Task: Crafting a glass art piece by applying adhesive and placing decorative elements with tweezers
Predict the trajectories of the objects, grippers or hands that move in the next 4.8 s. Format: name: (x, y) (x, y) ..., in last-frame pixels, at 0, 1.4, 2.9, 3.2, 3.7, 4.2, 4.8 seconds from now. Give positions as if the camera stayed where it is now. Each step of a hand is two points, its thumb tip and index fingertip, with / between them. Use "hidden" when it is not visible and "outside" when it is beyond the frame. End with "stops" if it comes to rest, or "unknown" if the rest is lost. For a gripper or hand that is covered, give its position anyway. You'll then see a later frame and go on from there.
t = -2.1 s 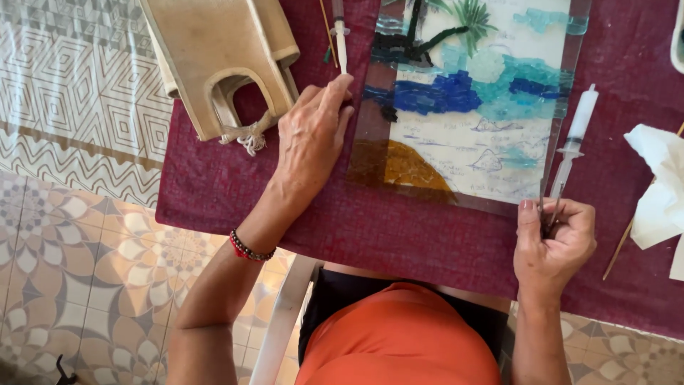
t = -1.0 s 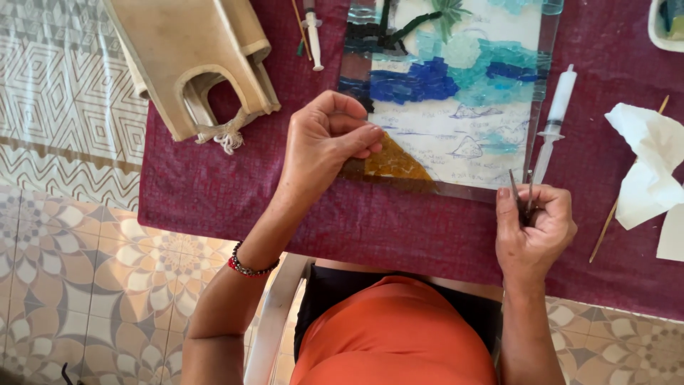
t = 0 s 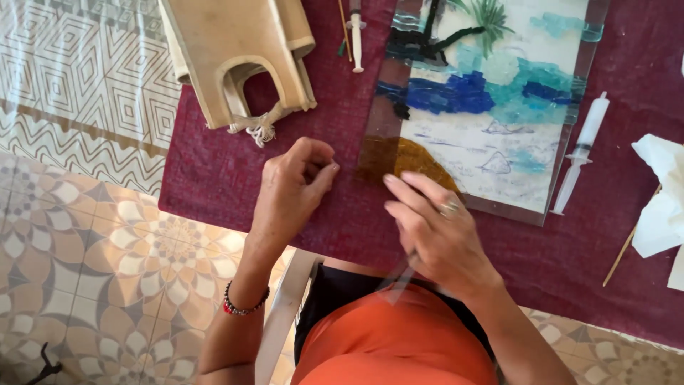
metal tweezers: (404, 274) (390, 254) (389, 244) (383, 248) (381, 253) (375, 239) (372, 235)
left hand: (334, 169)/(331, 156) (354, 156)/(351, 138) (355, 151)/(349, 137) (345, 159)/(342, 143) (350, 165)/(342, 147) stops
right hand: (396, 217)/(391, 208) (383, 201)/(374, 207) (389, 191)/(379, 199) (381, 198)/(373, 203) (374, 204)/(366, 209) (381, 192)/(378, 191) (383, 191)/(376, 191)

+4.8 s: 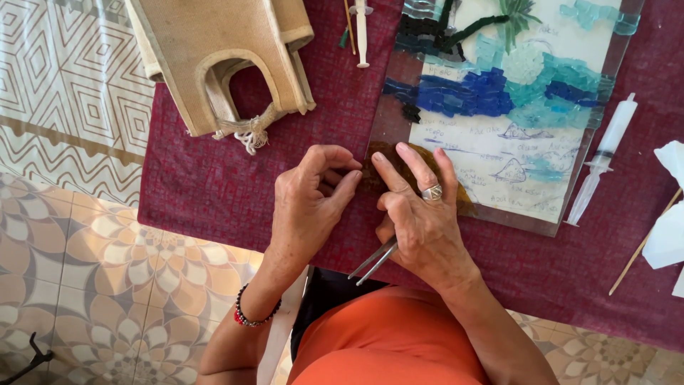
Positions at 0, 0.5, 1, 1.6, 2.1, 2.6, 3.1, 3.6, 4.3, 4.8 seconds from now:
metal tweezers: (381, 257) (424, 289) (471, 290) (518, 280) (504, 277) (497, 278) (495, 275) (492, 275) stops
left hand: (356, 173)/(350, 162) (362, 178)/(368, 156) (372, 183)/(376, 158) (362, 182)/(355, 156) (360, 166)/(355, 139) (376, 171)/(358, 141) (367, 161)/(353, 136) (365, 160)/(352, 128) (375, 179)/(360, 154) (369, 174)/(358, 144)
right hand: (392, 207)/(385, 208) (417, 229)/(405, 235) (455, 217)/(441, 221) (496, 212)/(480, 228) (485, 212)/(469, 229) (478, 212)/(464, 230) (477, 213)/(463, 229) (474, 213)/(461, 231) stops

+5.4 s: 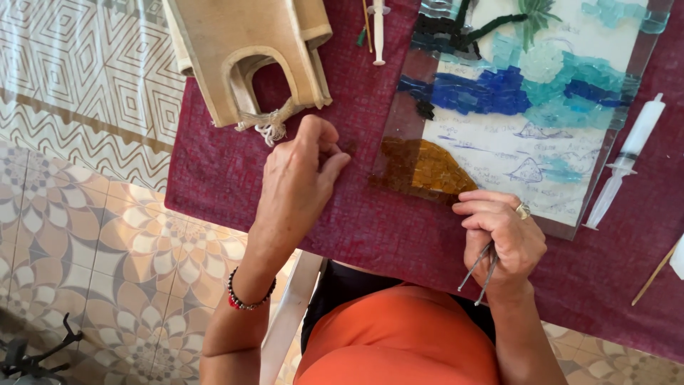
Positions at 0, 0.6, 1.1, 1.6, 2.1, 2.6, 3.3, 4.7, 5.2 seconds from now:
metal tweezers: (483, 264) (489, 241) (503, 208) (643, 225) (623, 230) (604, 235) stops
large white adhesive syringe: (625, 161) (625, 161) (625, 161) (625, 161) (625, 161) (667, 184) (444, 143) (427, 143) (431, 144)
left hand: (346, 159)/(333, 139) (376, 188)/(368, 168) (356, 182)/(349, 167) (335, 168)/(336, 153) (355, 188)/(361, 182) (328, 214)/(336, 206) (306, 195)/(297, 184) (313, 192)/(309, 179) (314, 192)/(310, 180)
right hand: (476, 207)/(463, 228) (481, 201)/(497, 207) (489, 204)/(506, 202) (630, 237)/(648, 229) (651, 170)/(623, 144) (661, 163)/(682, 164) (529, 163)/(442, 178) (508, 110)/(437, 161) (524, 123)/(442, 162)

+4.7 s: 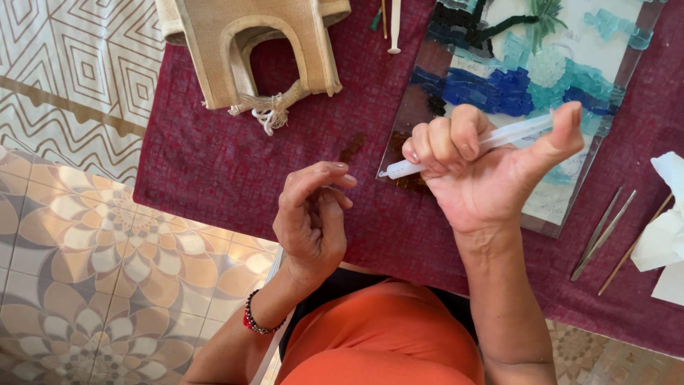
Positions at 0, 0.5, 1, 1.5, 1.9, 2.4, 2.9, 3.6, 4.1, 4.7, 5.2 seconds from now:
large white adhesive syringe: (481, 143) (490, 147) (491, 145) (497, 151) (540, 240) (616, 214) (613, 206) (606, 201) stops
small amber glass piece: (354, 145) (354, 145) (354, 145) (354, 145) (354, 145) (365, 151) (378, 157) (395, 168) (387, 164) stops
left hand: (325, 189)/(327, 175) (326, 189)/(328, 176) (327, 190)/(329, 176) (327, 191)/(330, 177) (328, 166)/(332, 145) (360, 154)/(359, 126) (374, 158)/(372, 147) (391, 177)/(372, 166) (354, 180)/(365, 160) (358, 177)/(366, 147) (363, 178)/(370, 148)
right hand: (578, 115)/(478, 163) (598, 129)/(485, 164) (600, 133)/(486, 162) (608, 153)/(489, 168) (550, 287)/(518, 238) (565, 225)/(576, 221) (570, 223)/(570, 222) (400, 170)/(402, 161) (398, 159)/(395, 158) (393, 153)/(395, 155) (402, 191)/(391, 163)

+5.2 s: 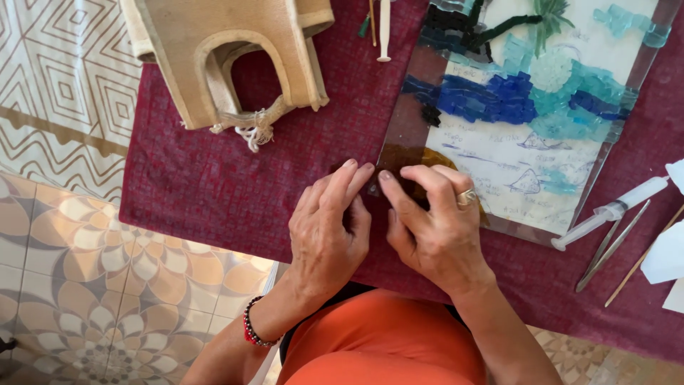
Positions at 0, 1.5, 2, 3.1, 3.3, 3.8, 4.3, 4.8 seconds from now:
left hand: (352, 192)/(358, 163) (354, 185)/(354, 153) (349, 186)/(343, 148) (353, 187)/(349, 148) (343, 190)/(339, 155) (345, 168)/(329, 133) (345, 167)/(334, 133) (368, 182)/(357, 157)
right hand: (393, 205)/(381, 176) (384, 200)/(376, 167) (394, 196)/(388, 169) (387, 188)/(379, 167) (388, 192)/(386, 162) (407, 183)/(404, 163) (409, 181)/(404, 167) (406, 184)/(399, 172)

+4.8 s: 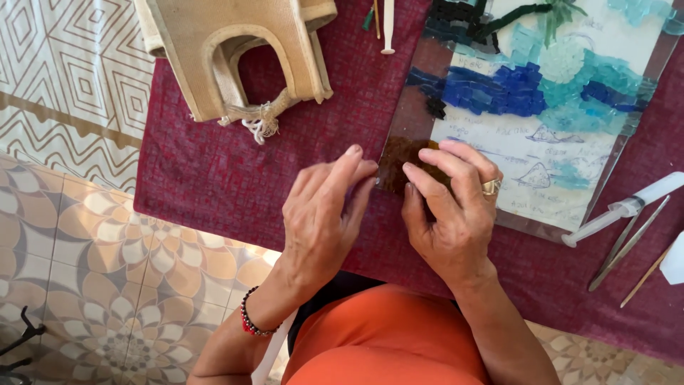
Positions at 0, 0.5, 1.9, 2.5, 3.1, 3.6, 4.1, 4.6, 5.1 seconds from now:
left hand: (372, 175)/(358, 149) (378, 177)/(369, 151) (345, 188)/(355, 152) (327, 176)/(319, 141) (358, 182)/(343, 149) (376, 184)/(372, 157) (372, 185)/(367, 156) (370, 183)/(365, 155) (371, 185)/(357, 147)
right hand: (409, 177)/(402, 165) (406, 179)/(400, 168) (386, 185)/(379, 177) (419, 181)/(405, 167) (415, 180)/(403, 171) (408, 184)/(396, 176) (386, 188)/(377, 182) (388, 188)/(379, 180) (406, 186)/(388, 172)

